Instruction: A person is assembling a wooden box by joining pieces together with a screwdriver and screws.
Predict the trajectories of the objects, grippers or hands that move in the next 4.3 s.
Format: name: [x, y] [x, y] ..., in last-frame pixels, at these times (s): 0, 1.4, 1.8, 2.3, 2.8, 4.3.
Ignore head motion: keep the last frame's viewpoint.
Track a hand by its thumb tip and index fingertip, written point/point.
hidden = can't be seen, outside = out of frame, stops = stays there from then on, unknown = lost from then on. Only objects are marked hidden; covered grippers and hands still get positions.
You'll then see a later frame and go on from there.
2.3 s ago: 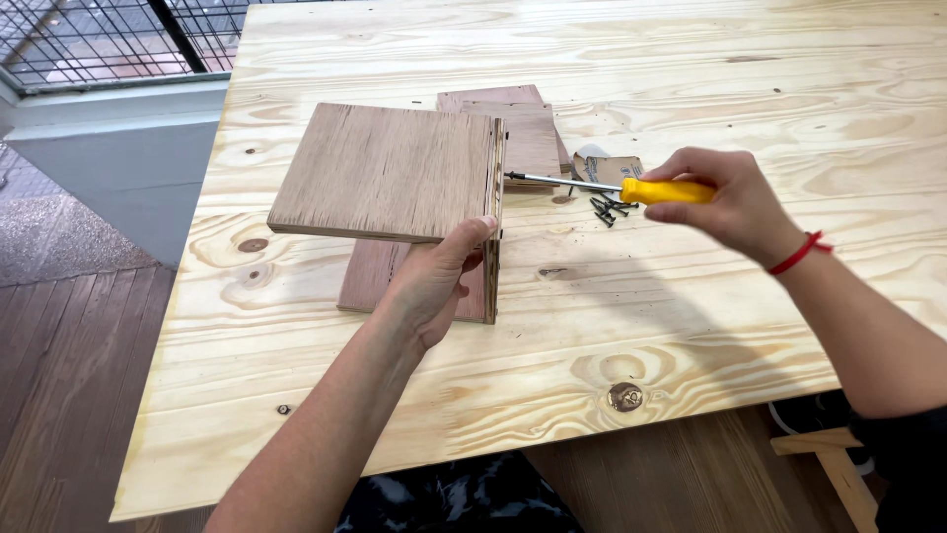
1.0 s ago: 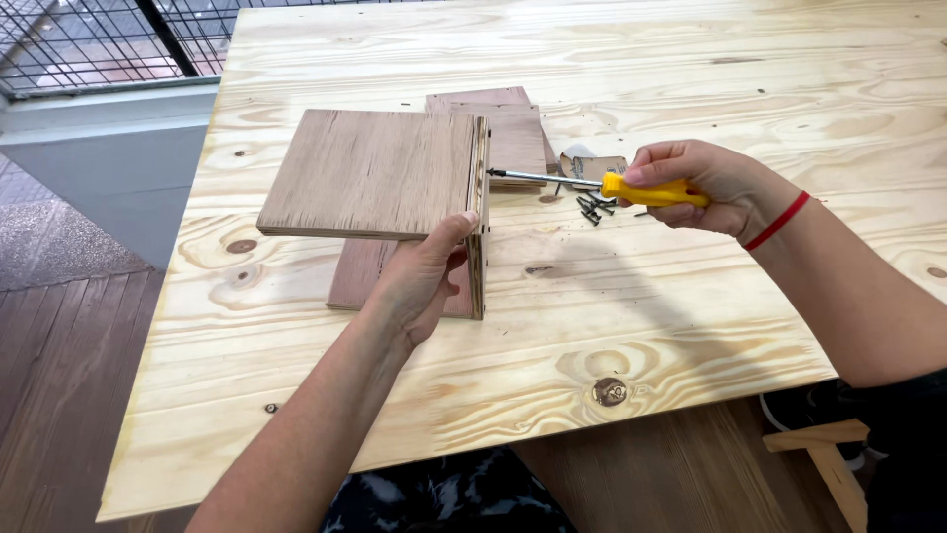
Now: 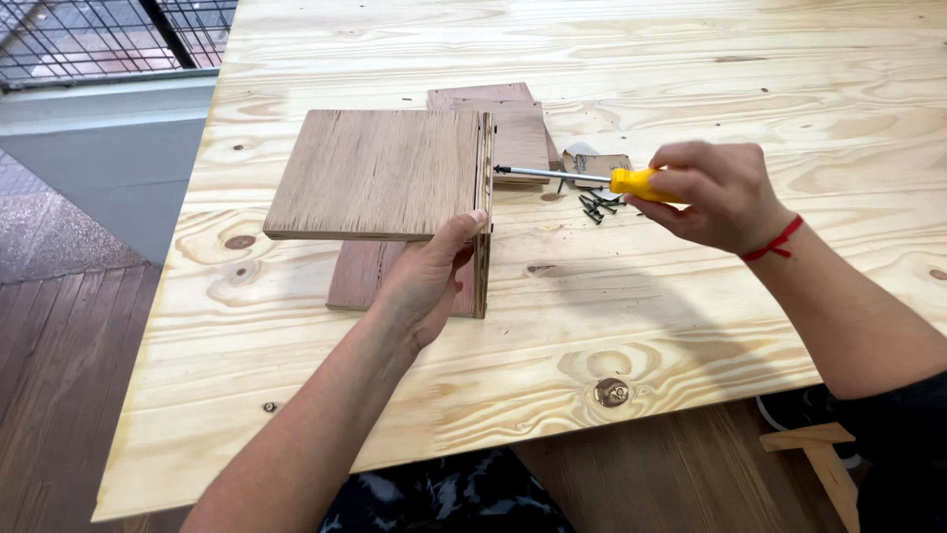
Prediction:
yellow-handled screwdriver: [623, 181] [618, 169] [615, 172] [617, 159] [614, 183] [575, 224]
U-shaped plywood box assembly: [422, 219] [421, 218] [423, 215] [423, 217] [421, 213] [422, 245]
left hand: [494, 213]/[463, 218] [478, 219]/[483, 220] [482, 217]/[482, 219] [480, 217]/[476, 222] [494, 207]/[457, 207] [523, 313]/[493, 237]
right hand: [633, 188]/[647, 182] [639, 192]/[649, 160] [644, 164]/[632, 176] [635, 138]/[637, 164] [632, 161]/[620, 205] [517, 175]/[505, 202]

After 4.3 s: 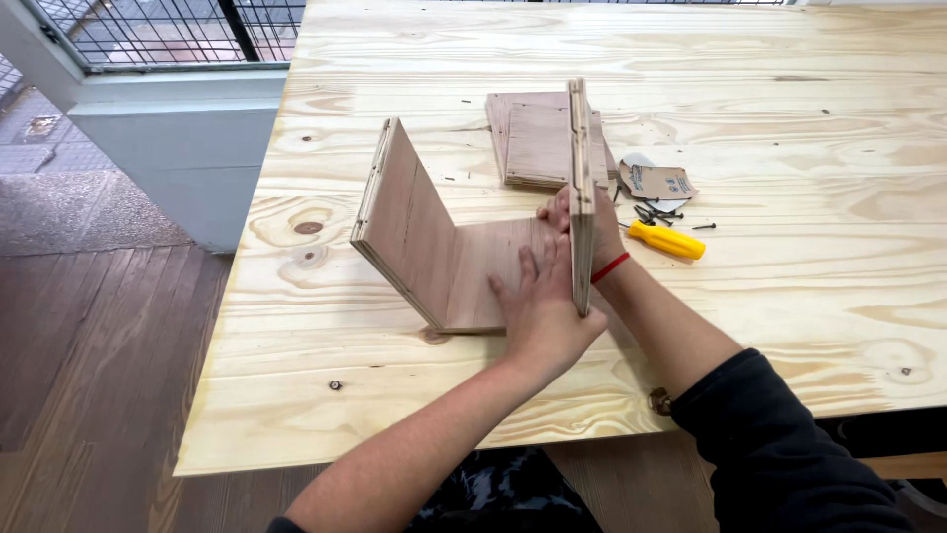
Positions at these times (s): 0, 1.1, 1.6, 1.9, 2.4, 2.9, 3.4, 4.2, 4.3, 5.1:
U-shaped plywood box assembly: [481, 244] [482, 249] [479, 251] [479, 251] [479, 251] [479, 251] [479, 251] [479, 251] [481, 265] [496, 291]
square plywood panel with drilled holes: [547, 145] [547, 145] [568, 131] [632, 29] [503, 133] [440, 108] [453, 132] [484, 157] [486, 159] [524, 172]
left hand: [589, 317]/[561, 241] [572, 329]/[531, 256] [395, 320]/[421, 303] [370, 224]/[352, 169] [349, 114]/[368, 76] [389, 142]/[385, 95] [391, 114]/[403, 82] [377, 119]/[416, 114] [369, 102]/[420, 113] [411, 184]/[436, 168]
right hand: [579, 182]/[565, 208] [602, 154]/[629, 165] [613, 163]/[619, 160] [695, 93]/[681, 95] [595, 87]/[575, 99] [581, 89]/[570, 91] [567, 126]/[563, 79] [559, 123]/[565, 85] [550, 110]/[537, 98] [539, 91]/[514, 90]

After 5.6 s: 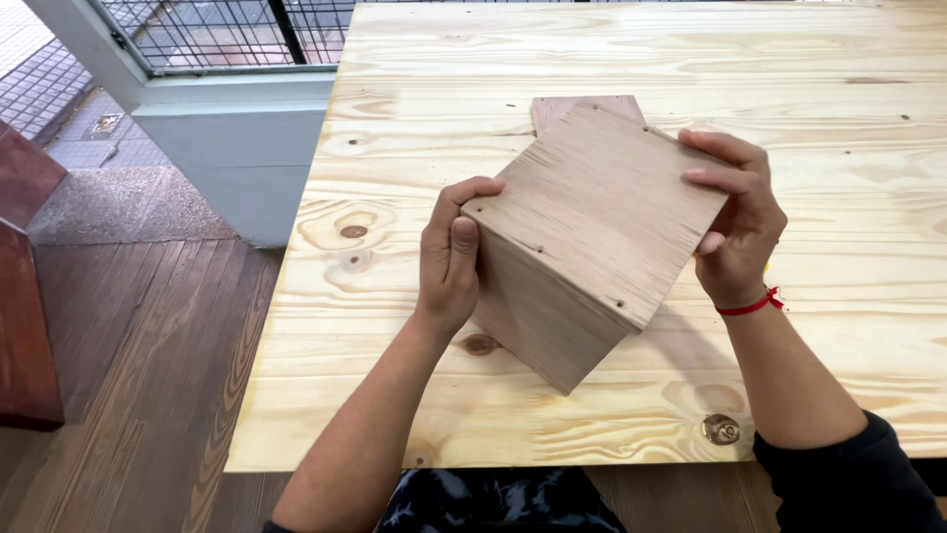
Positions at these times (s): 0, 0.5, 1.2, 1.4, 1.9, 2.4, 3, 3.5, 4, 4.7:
square plywood panel with drilled holes: [595, 207] [596, 207] [594, 205] [595, 206] [597, 204] [598, 204] [693, 102] [625, 152] [603, 182] [600, 201]
left hand: [463, 218]/[494, 187] [468, 215]/[486, 160] [457, 238]/[479, 176] [459, 228]/[478, 178] [461, 225]/[475, 184] [460, 226]/[469, 204] [568, 126]/[554, 81] [585, 81]/[608, 74] [568, 124]/[587, 125] [509, 267]/[500, 179]
right hand: [712, 241]/[691, 179] [683, 183]/[703, 183] [683, 183]/[702, 184] [683, 183]/[703, 182] [682, 177]/[704, 175] [680, 173]/[697, 178] [704, 203]/[730, 190] [759, 74]/[763, 23] [697, 121]/[681, 157] [694, 137]/[663, 158]

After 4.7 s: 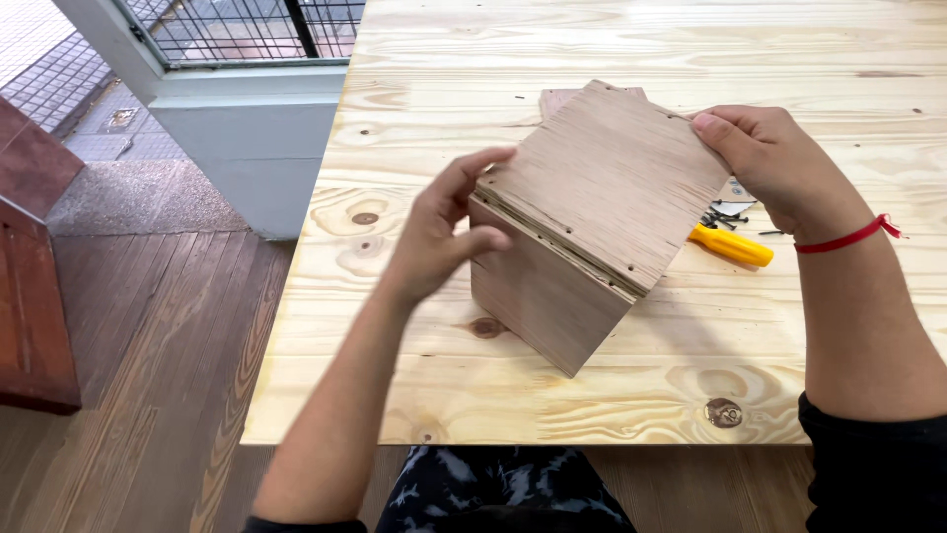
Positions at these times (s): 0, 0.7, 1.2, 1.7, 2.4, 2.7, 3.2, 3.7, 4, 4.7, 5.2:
square plywood panel with drilled holes: [604, 181] [614, 180] [615, 172] [720, 43] [626, 164] [620, 162] [609, 171] [601, 183] [601, 183] [603, 182] [644, 130]
left hand: [514, 241]/[508, 156] [515, 226]/[505, 161] [507, 203]/[508, 148] [636, 121]/[635, 50] [493, 210]/[487, 162] [498, 216]/[483, 153] [499, 213]/[492, 163] [496, 211]/[490, 175] [490, 202]/[489, 173] [494, 205]/[495, 171] [526, 109]/[530, 79]
right hand: [697, 119]/[667, 141] [697, 112]/[669, 116] [707, 99]/[676, 95] [808, 34]/[761, 55] [724, 120]/[693, 79] [718, 120]/[686, 89] [702, 124]/[679, 97] [694, 153]/[663, 121] [701, 139]/[673, 115] [712, 143]/[678, 124] [765, 95]/[741, 74]

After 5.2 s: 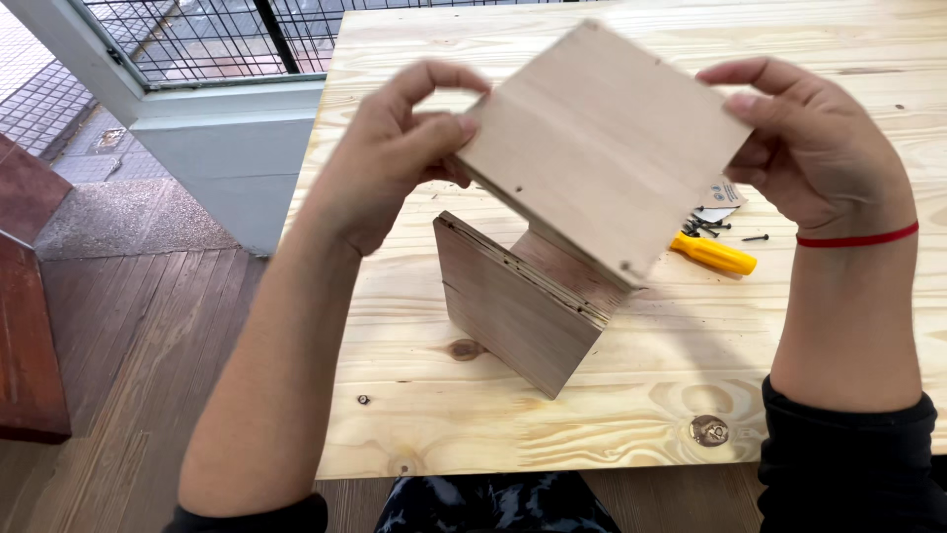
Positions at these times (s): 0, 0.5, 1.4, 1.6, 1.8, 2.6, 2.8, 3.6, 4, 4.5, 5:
U-shaped plywood box assembly: [536, 296] [536, 296] [524, 281] [525, 258] stops
square plywood panel with drilled holes: [607, 145] [648, 54] [596, 180] [593, 151] [583, 139] [567, 137] [559, 140] [573, 108] [810, 123] [564, 103] [560, 137]
left hand: [479, 129]/[482, 98] [630, 153]/[558, 41] [435, 187]/[456, 176] [444, 166]/[460, 150] [440, 164]/[453, 125] [447, 169]/[448, 130] [447, 170]/[448, 132] [486, 89]/[488, 45] [653, 123]/[665, 92] [471, 167]/[440, 90] [453, 174]/[453, 130]
right hand: [731, 104]/[707, 83] [788, 111]/[728, 39] [648, 107]/[629, 103] [647, 84]/[627, 81] [630, 67]/[615, 66] [656, 45]/[643, 49] [654, 69]/[655, 58] [708, 51]/[705, 18] [864, 51]/outside [644, 84]/[655, 52] [629, 116]/[647, 77]

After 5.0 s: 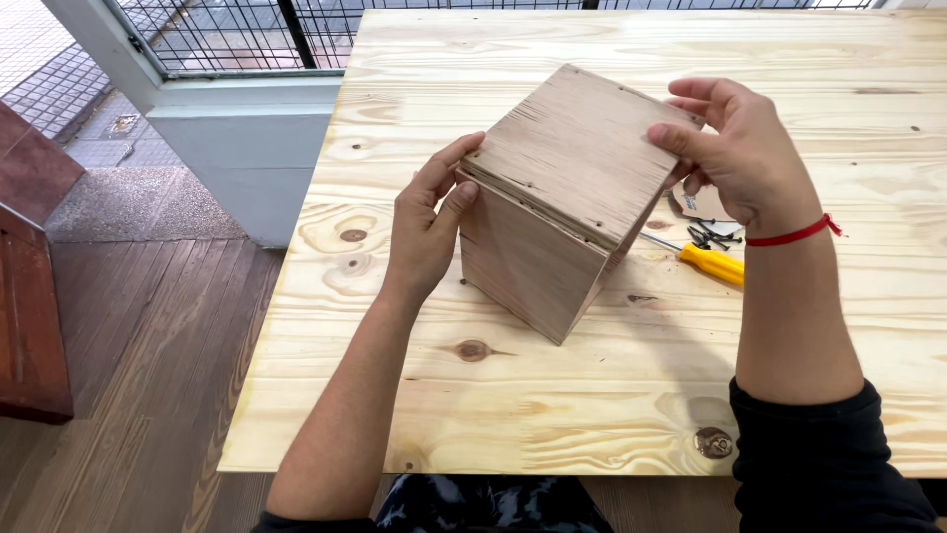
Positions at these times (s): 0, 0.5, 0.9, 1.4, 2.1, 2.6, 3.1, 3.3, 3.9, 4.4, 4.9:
U-shaped plywood box assembly: [539, 262] [539, 262] [538, 269] [567, 282] [552, 283] [552, 283] [552, 283] [552, 283] [552, 283] [552, 283] [564, 274]
square plywood panel with drilled holes: [580, 150] [580, 149] [580, 158] [580, 164] [562, 163] [562, 163] [562, 163] [562, 163] [562, 163] [562, 163] [557, 155]
black screw: hidden hidden hidden hidden [657, 189] [649, 223] [645, 229] [647, 231] [650, 222] [652, 214] [652, 214]
left hand: [475, 182]/[477, 140] [482, 184]/[479, 149] [468, 194]/[470, 160] [505, 250]/[484, 217] [511, 236]/[499, 211] [505, 236]/[495, 212] [486, 231]/[494, 219] [485, 229]/[495, 219] [488, 235]/[492, 220] [484, 233]/[492, 221] [501, 229]/[504, 218]
right hand: [650, 132]/[669, 94] [668, 131]/[657, 130] [718, 133]/[711, 136] [640, 196]/[646, 198] [662, 168]/[667, 153] [653, 216]/[659, 207] [640, 225]/[649, 216] [695, 204]/[649, 220] [630, 224]/[684, 242] [632, 272]/[668, 200] [673, 211]/[657, 190]

